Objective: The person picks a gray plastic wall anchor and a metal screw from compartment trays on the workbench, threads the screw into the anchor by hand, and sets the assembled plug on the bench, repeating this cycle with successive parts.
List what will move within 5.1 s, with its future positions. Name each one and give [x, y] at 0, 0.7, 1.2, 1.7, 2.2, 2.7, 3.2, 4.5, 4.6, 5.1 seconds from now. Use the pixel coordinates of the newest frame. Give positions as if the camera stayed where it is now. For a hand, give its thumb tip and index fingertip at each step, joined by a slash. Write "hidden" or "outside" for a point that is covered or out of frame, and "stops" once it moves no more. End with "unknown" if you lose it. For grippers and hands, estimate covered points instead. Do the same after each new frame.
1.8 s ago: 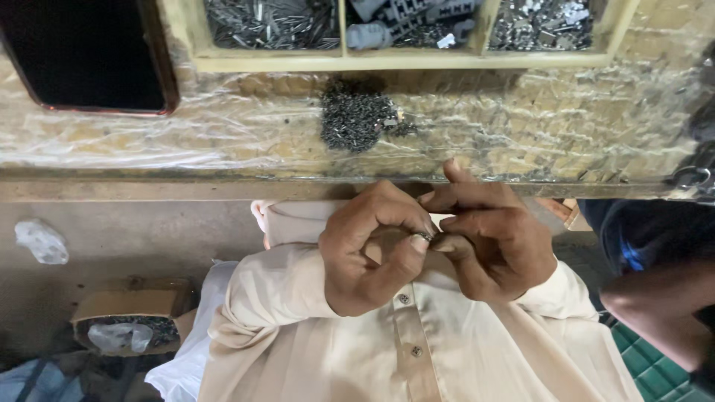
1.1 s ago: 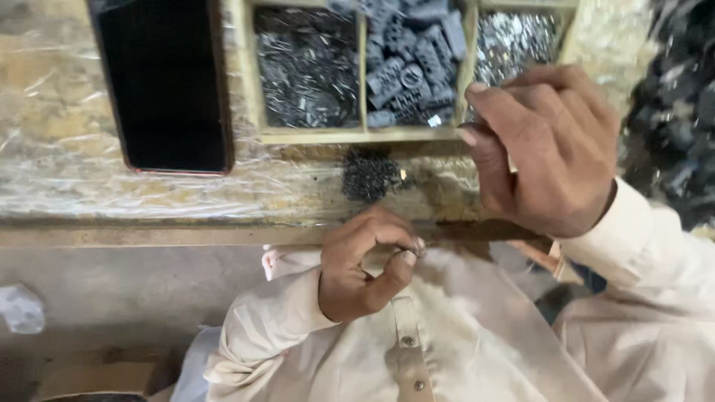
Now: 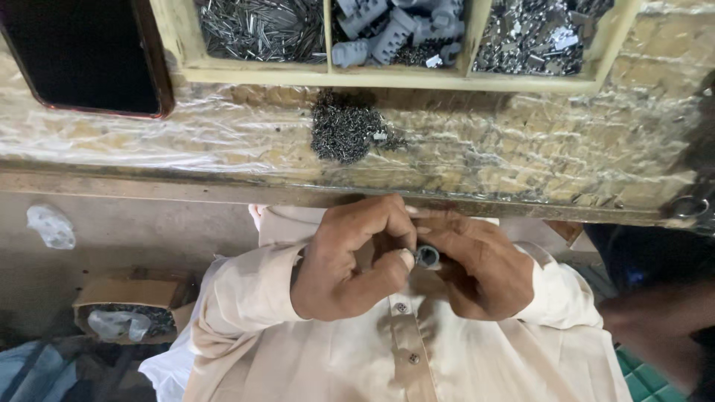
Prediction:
gray plastic slotted barrel: [428, 257] [426, 250] [421, 287] [414, 248] [408, 212] [419, 263] [430, 310] hidden hidden outside
blue cap: hidden hidden hidden outside [446, 209] [426, 220] [447, 327] [416, 233] [416, 230] outside
black-headed keys on a ring: hidden hidden hidden hidden hidden hidden hidden [472, 211] [478, 203] outside
left hand: [401, 260]/[400, 254] [407, 252]/[396, 250] [413, 281]/[418, 266] [414, 234]/[418, 232] [408, 222]/[405, 220] [400, 223]/[415, 198] [423, 333]/[439, 301] [402, 237]/[414, 219] [412, 239]/[420, 214] [421, 257]/[403, 171]
right hand: [446, 255]/[436, 231] [463, 245]/[450, 229] [656, 75]/[686, 22] outside [458, 224]/[465, 197] [441, 235]/[447, 216] [445, 323]/[482, 313] [468, 267]/[504, 236] [462, 272]/[495, 246] outside

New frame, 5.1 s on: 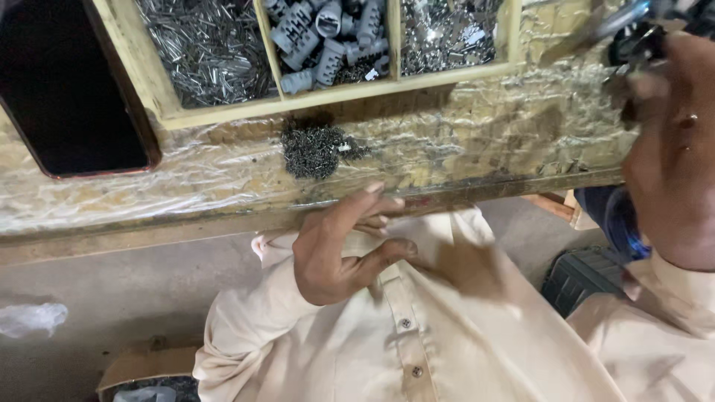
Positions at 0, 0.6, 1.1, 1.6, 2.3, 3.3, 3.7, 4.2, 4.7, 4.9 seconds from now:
small metal lock insert: hidden hidden hidden hidden [413, 273] [388, 272] [386, 251] [394, 245] stops
left hand: [408, 254]/[372, 176] [416, 246]/[396, 203] [413, 245]/[396, 206] [413, 237]/[397, 199] [398, 275]/[405, 264] [379, 274]/[382, 265] [390, 261]/[376, 248] [397, 253]/[384, 239] stops
right hand: [638, 114]/[669, 76] [527, 45]/[517, 36] [529, 51]/[523, 43] [533, 80]/[536, 82] [435, 282]/[438, 268] [501, 130]/[514, 103] [452, 117]/[445, 102] [454, 116]/[449, 92] [448, 110]/[447, 94] [449, 133]/[438, 102]

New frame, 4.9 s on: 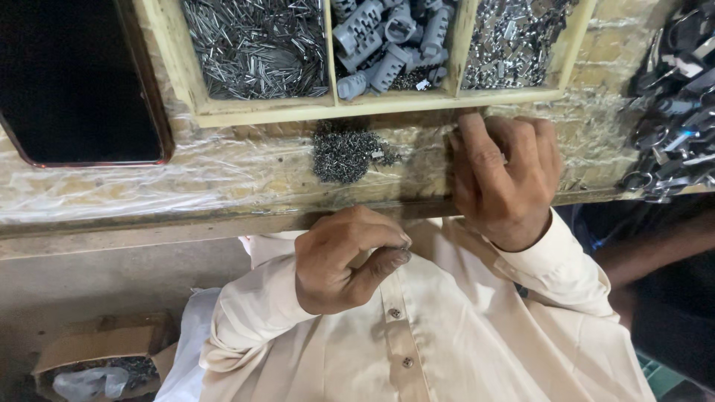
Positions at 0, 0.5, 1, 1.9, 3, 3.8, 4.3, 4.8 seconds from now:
small metal lock insert: [406, 249] [402, 247] [401, 247] [402, 244] [379, 278] [383, 248] [359, 299] [362, 261]
left hand: [406, 252]/[396, 240] [404, 251]/[394, 240] [401, 253]/[390, 240] [403, 251]/[392, 238] [365, 276]/[373, 275] [375, 248]/[377, 240] [352, 292]/[360, 291] [354, 259]/[358, 251]
right hand: [463, 138]/[464, 107] [451, 131]/[454, 99] [473, 134]/[477, 116] [477, 132]/[467, 104] [454, 175]/[456, 167] [425, 149]/[417, 113] [459, 178]/[466, 168] [369, 227]/[372, 174]

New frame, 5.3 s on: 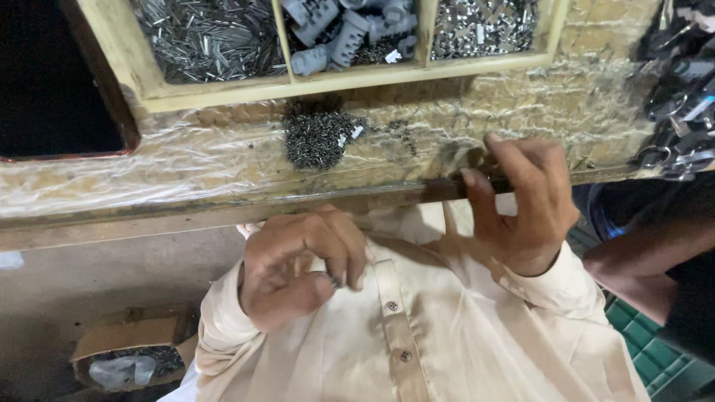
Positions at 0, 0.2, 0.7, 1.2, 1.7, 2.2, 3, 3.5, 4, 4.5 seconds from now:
small metal lock insert: [335, 283] [352, 277] [365, 248] [374, 243] [381, 254] [412, 242] [383, 229] [405, 211] [363, 237] [400, 226]
left hand: [333, 275]/[335, 273] [344, 277]/[344, 275] [364, 243]/[363, 238] [370, 242]/[372, 235] [381, 251]/[383, 242] [401, 249]/[397, 238] [377, 233]/[364, 230] [400, 217]/[395, 209] [360, 239]/[362, 226] [390, 233]/[394, 229]
right hand: [474, 164]/[493, 136] [455, 167]/[457, 159] [461, 164]/[469, 139] [462, 164]/[467, 155] [479, 181]/[487, 169] [434, 231]/[431, 227] [340, 134]/[317, 101] [308, 36]/[280, 10] [467, 206]/[509, 189] [423, 224]/[431, 224]

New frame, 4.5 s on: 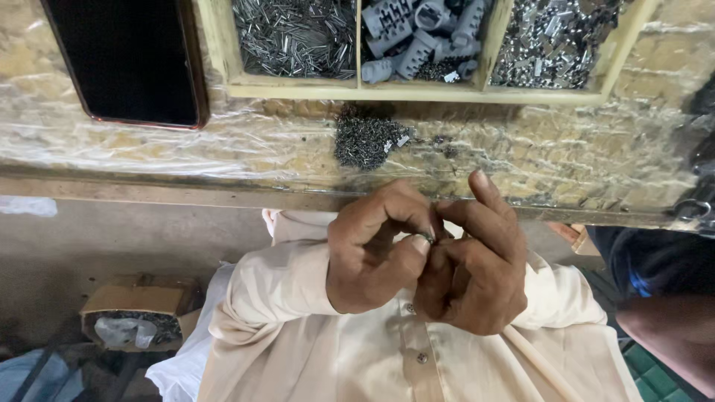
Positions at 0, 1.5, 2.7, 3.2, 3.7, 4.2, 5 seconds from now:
small metal lock insert: [429, 238] [417, 275] [419, 272] hidden hidden hidden hidden
gray plastic slotted barrel: hidden [430, 261] [433, 282] [437, 275] [430, 285] [422, 296] [429, 249]
left hand: [418, 243]/[423, 240] [409, 274]/[412, 266] [409, 287]/[402, 276] [412, 278]/[404, 273] [445, 279]/[443, 262] [400, 289]/[394, 292] [412, 252]/[419, 240]
right hand: [451, 240]/[460, 241] [439, 262]/[430, 227] [443, 275]/[440, 254] [441, 265]/[445, 251] [445, 250]/[460, 243] [434, 229]/[433, 216] [456, 264]/[469, 246]

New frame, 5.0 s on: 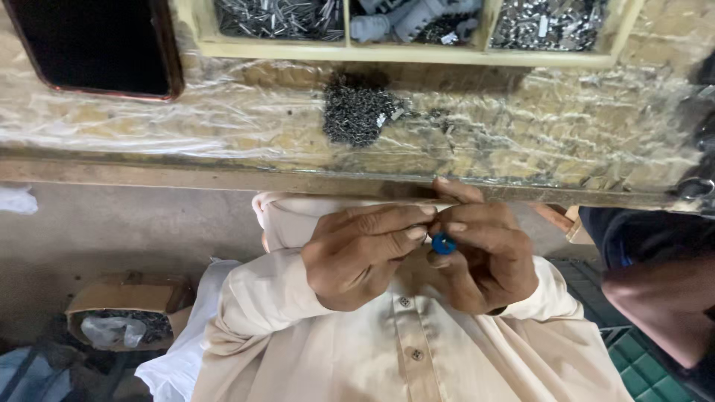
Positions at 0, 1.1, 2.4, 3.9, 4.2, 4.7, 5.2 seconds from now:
gray plastic slotted barrel: [426, 236] [385, 258] hidden hidden hidden hidden hidden
blue cap: [444, 243] [397, 263] hidden hidden hidden hidden hidden
small metal lock insert: hidden hidden hidden [464, 260] [445, 227] hidden hidden
left hand: [407, 240]/[416, 225] [403, 270]/[411, 243] [383, 211]/[377, 184] [448, 279]/[455, 250] [435, 233]/[443, 221] [409, 190]/[413, 181] [391, 202]/[409, 182]
right hand: [452, 253]/[466, 233] outside [487, 151]/[512, 111] [482, 261]/[490, 248] [480, 235]/[492, 198] [518, 187]/[540, 180] [475, 181]/[485, 170]

